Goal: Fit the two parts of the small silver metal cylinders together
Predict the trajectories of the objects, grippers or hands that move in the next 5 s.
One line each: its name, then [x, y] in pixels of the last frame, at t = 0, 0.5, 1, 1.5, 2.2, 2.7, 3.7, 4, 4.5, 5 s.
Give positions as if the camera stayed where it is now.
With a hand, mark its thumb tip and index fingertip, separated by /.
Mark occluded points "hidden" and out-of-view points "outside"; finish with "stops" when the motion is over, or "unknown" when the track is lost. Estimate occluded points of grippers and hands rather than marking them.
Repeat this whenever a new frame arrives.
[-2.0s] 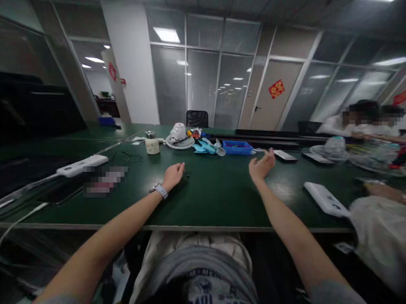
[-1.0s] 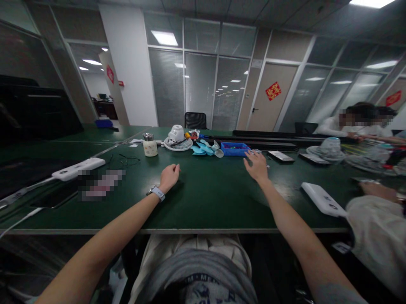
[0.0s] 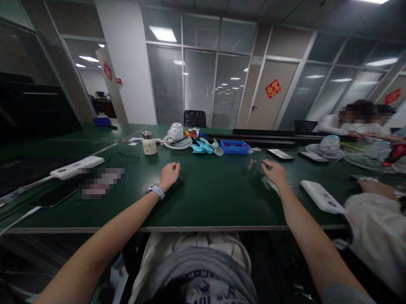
small silver metal cylinder: [252, 165] [252, 165] [252, 165] [252, 165] [252, 162] [226, 167] [193, 171] [200, 170] [199, 171] [202, 170]
left hand: [179, 164]/[180, 170] [180, 164]/[180, 171] [180, 164]/[181, 171] [180, 164]/[181, 171] [180, 165]/[181, 172] [186, 165]/[185, 171] [190, 162]/[186, 159] [186, 172]/[182, 166] [188, 169]/[186, 166] [184, 165]/[184, 166]
right hand: [263, 165]/[262, 161] [263, 165]/[263, 160] [264, 165]/[263, 162] [264, 165]/[264, 161] [249, 162]/[257, 159] [221, 167]/[227, 167] [189, 176]/[196, 175] [196, 174]/[203, 173] [194, 174]/[199, 173] [203, 165]/[199, 168]

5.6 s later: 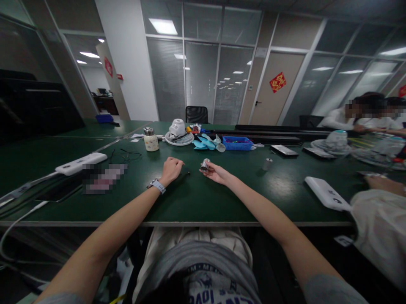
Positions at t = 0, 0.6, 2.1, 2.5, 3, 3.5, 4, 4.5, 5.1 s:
small silver metal cylinder: [205, 165] [205, 166] [204, 169] [202, 169] [204, 166] [228, 156] [254, 159] stops
right hand: [206, 163]/[203, 164] [207, 162]/[203, 163] [200, 176]/[204, 168] [202, 174]/[200, 164] [201, 171]/[202, 162] [224, 156]/[229, 152] [251, 160]/[258, 155] [190, 172]/[192, 168] [254, 147]/[255, 147]

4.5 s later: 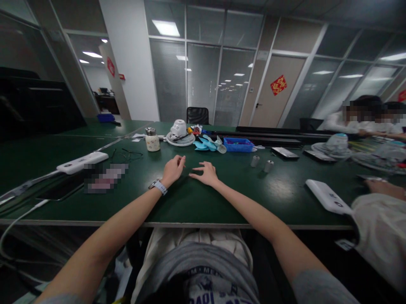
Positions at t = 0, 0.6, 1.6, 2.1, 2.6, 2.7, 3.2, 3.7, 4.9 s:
small silver metal cylinder: [268, 166] hidden [268, 165] [224, 162] [201, 168] [201, 169] [198, 170] [201, 170] [205, 170]
left hand: [185, 157]/[184, 162] [186, 158]/[186, 163] [187, 160]/[186, 165] [191, 164]/[189, 162] [199, 168]/[198, 161] [198, 167]/[196, 162] [188, 160]/[183, 159] [189, 168]/[189, 166] [185, 164]/[188, 162]
right hand: [191, 173]/[194, 169] [256, 149]/[256, 149] [264, 164]/[270, 159] [217, 165]/[225, 154] [192, 175]/[196, 161] [192, 175]/[197, 164] [193, 176]/[197, 170] [196, 174]/[198, 169] [200, 168]/[205, 169]

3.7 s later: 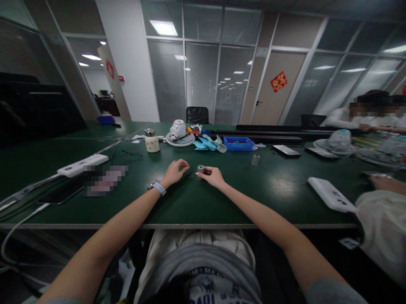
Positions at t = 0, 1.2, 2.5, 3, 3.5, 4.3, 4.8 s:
right hand: [196, 175]/[197, 170] [200, 168]/[205, 169] [201, 167]/[204, 167] [200, 171]/[203, 166] [198, 174]/[201, 167] [199, 176]/[202, 171] [199, 175]/[208, 174]

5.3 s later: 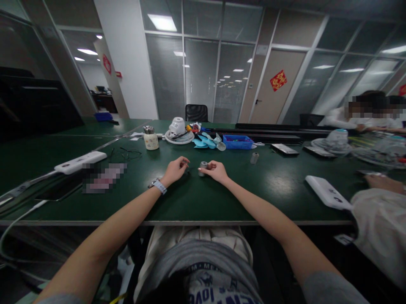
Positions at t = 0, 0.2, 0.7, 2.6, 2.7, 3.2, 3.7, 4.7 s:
small silver metal cylinder: [254, 158] [254, 158] [254, 158] [254, 158] [254, 158] [254, 158] [255, 156] [197, 167]
small silver metal cylinder: [203, 168] [203, 168] [227, 155] [263, 162] stops
right hand: [199, 170]/[206, 169] [200, 169]/[205, 168] [223, 157]/[228, 155] [267, 152]/[268, 154] [267, 155]/[268, 155] [263, 155]/[269, 155] [250, 154]/[256, 156] [193, 168]/[198, 165]

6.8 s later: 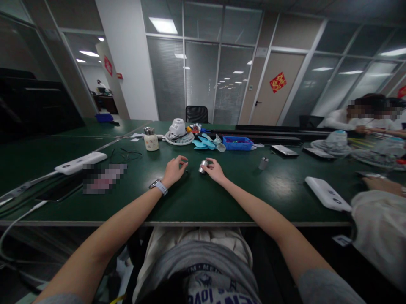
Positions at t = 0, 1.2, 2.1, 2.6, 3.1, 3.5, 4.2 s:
right hand: [201, 166]/[205, 159] [198, 168]/[200, 160] [199, 171]/[200, 165] [208, 159]/[206, 160] [202, 164]/[205, 162] [200, 168]/[204, 164] [198, 177]/[199, 169]

